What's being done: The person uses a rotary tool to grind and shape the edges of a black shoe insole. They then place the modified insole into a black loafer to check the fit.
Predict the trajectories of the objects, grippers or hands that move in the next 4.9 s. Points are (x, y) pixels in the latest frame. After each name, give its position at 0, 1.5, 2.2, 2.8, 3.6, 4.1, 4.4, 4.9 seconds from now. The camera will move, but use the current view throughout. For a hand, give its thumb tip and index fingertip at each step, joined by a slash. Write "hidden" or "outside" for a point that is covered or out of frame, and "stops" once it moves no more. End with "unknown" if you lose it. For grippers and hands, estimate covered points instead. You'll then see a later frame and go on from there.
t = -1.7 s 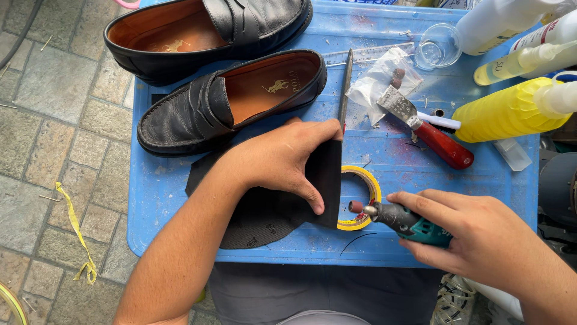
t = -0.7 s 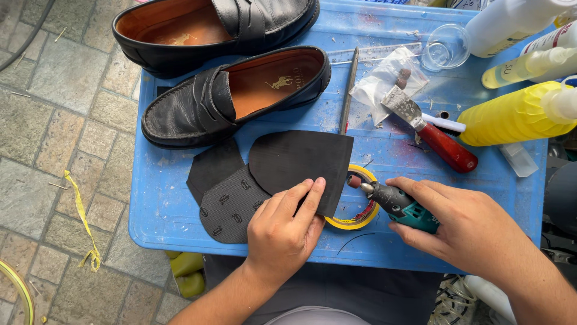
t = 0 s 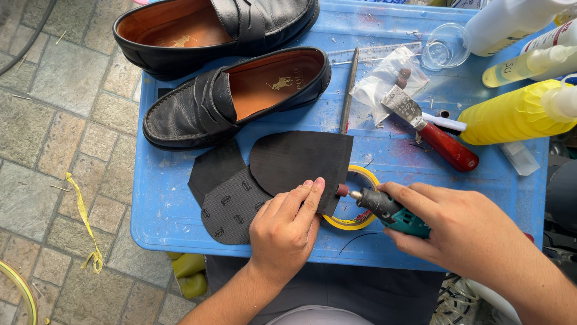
teal rotary tool: (402, 219) (395, 246) (397, 241) (393, 241) (398, 253) (433, 231) (433, 231) (421, 211)
black rubber sole piece: (301, 168) (301, 166) (302, 166) (302, 166) (301, 165) (304, 165) (306, 170) (323, 191)
left hand: (312, 204)/(320, 178) (319, 207)/(320, 179) (319, 208)/(320, 179) (322, 207)/(321, 180) (321, 207)/(320, 177) (320, 203)/(321, 184) (316, 216)/(324, 195) (313, 251)/(346, 143)
right hand: (392, 237)/(384, 186) (384, 265)/(376, 211) (388, 259)/(383, 206) (382, 258)/(379, 205) (388, 270)/(381, 213) (410, 253)/(416, 193) (409, 251)/(412, 192) (408, 229)/(404, 176)

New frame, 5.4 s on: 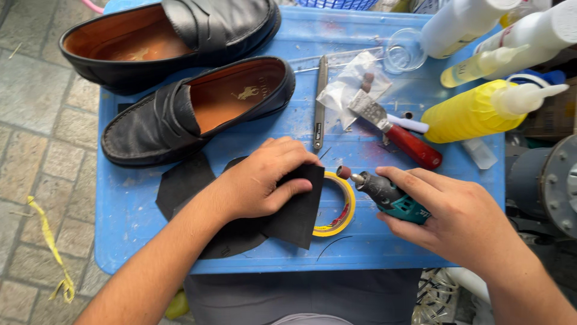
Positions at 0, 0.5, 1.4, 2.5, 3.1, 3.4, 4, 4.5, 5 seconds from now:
teal rotary tool: (402, 205) (392, 197) (383, 192) (380, 206) (377, 212) (384, 207) (380, 202) (380, 208) (374, 221)
left hand: (311, 194)/(319, 160) (318, 161)/(321, 158) (317, 162)/(323, 161) (314, 164)/(321, 162) (314, 163)/(321, 162) (314, 163)/(320, 158) stops
right hand: (386, 222)/(382, 169) (379, 211)/(373, 163) (371, 208)/(363, 161) (370, 219)/(358, 172) (364, 223)/(355, 177) (371, 221)/(365, 175) (367, 216)/(360, 170) (365, 220)/(358, 176) (364, 235)/(350, 188)

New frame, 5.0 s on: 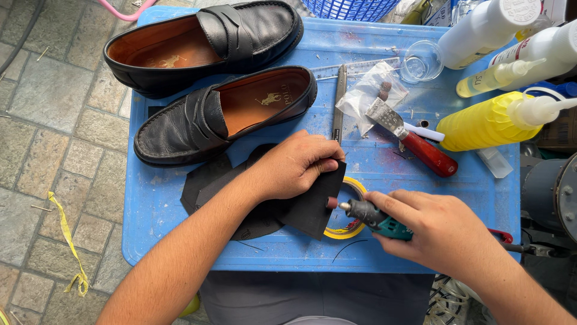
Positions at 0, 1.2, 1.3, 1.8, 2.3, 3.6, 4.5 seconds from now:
teal rotary tool: (389, 226) (389, 229) (390, 239) (407, 213) (396, 203) (422, 208) (428, 193)
black rubber sole piece: (307, 204) (308, 205) (308, 204) (300, 197) (298, 199) (310, 191) (296, 176)
left hand: (335, 166)/(339, 163) (335, 166)/(338, 163) (337, 163)/(340, 159) (325, 180)/(334, 155) (325, 176)/(335, 160) (328, 173)/(341, 132) (227, 281)/(216, 270)
right hand: (380, 239)/(366, 193) (380, 245)/(365, 197) (379, 253)/(362, 206) (395, 229)/(385, 181) (387, 219)/(378, 174) (397, 224)/(401, 175) (404, 209)/(416, 163)

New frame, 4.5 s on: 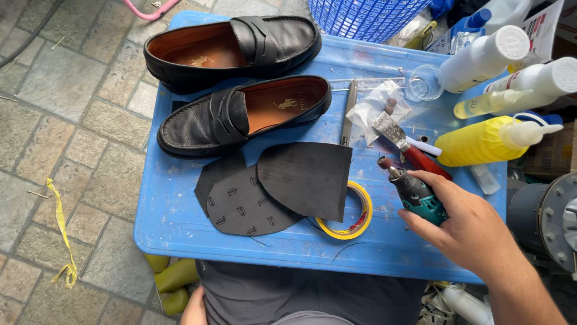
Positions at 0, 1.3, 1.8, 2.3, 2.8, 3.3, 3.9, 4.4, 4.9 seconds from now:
teal rotary tool: (424, 204) (422, 192) (422, 188) (428, 197) (411, 203) (403, 193) (398, 195) (399, 198) (388, 215)
black rubber sole piece: (305, 179) (305, 179) (305, 179) (314, 178) (312, 191) (314, 196) stops
left hand: (222, 279)/(212, 268) (255, 270)/(236, 239) (295, 284)/(297, 236) (311, 145)/(324, 132) (335, 156)/(338, 151) (340, 155)/(341, 157) stops
right hand: (401, 217)/(415, 175) (397, 199)/(415, 156) (396, 204)/(417, 161) (404, 207)/(418, 164) (389, 220)/(393, 169) (387, 208)/(390, 161) (381, 211)/(386, 167) (382, 211)/(389, 167) (375, 228)/(378, 186)

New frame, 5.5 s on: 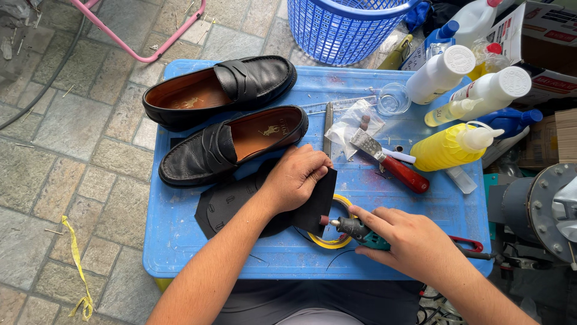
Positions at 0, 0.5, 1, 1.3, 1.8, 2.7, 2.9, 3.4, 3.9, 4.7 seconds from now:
teal rotary tool: (372, 238) (372, 238) (387, 218) (386, 204) (387, 202) (380, 218) (380, 214) (380, 223) (398, 245) (409, 218)
black rubber sole piece: (307, 209) (307, 210) (308, 211) (308, 214) (308, 214) (308, 214) (307, 214) (307, 213) (303, 203) (285, 236)
left hand: (325, 169)/(329, 169) (325, 168)/(329, 168) (328, 169)/(329, 170) (328, 174)/(331, 178) (329, 175)/(331, 178) (327, 173)/(331, 173) (326, 173)/(331, 173) (325, 172)/(331, 171) (313, 158)/(319, 162) (308, 180)/(312, 189)
right hand: (360, 251)/(349, 203) (360, 254)/(350, 201) (370, 237)/(370, 190) (369, 221)/(366, 174) (369, 220)/(367, 174) (367, 236)/(361, 192) (369, 231)/(364, 185) (367, 241)/(361, 196) (381, 264)/(376, 217) (383, 213)/(398, 189)

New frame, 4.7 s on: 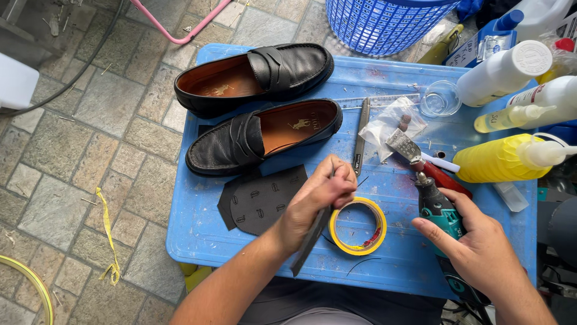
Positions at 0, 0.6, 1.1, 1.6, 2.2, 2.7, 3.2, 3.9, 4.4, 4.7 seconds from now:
teal rotary tool: (445, 230) (417, 207) (433, 218) (434, 216) (434, 211) (450, 230) stops
black rubber sole piece: (311, 239) (291, 216) (291, 216) (306, 218) (329, 225) (340, 224) (360, 236) (359, 258) (366, 235) (397, 222)
black leather loafer: (263, 136) (263, 136) (263, 136) (263, 136) (263, 136) (263, 136) (263, 136) (263, 136) (263, 136) (280, 135)
left hand: (342, 182)/(343, 191) (427, 281)/(403, 226) (392, 292)/(392, 248) (327, 256)/(284, 174) (309, 205)/(311, 210) (323, 224)/(322, 201) (333, 249)/(344, 239) (349, 270)/(351, 251) (292, 180)/(282, 150) (280, 160)/(269, 138)
right hand: (415, 222)/(435, 196) (415, 177)/(404, 166) (409, 215)/(426, 184) (418, 231)/(438, 189) (409, 208)/(435, 176) (365, 220)/(367, 202) (380, 240)/(382, 236) (362, 267)/(364, 252) (394, 213)/(394, 196) (435, 220)/(416, 197)

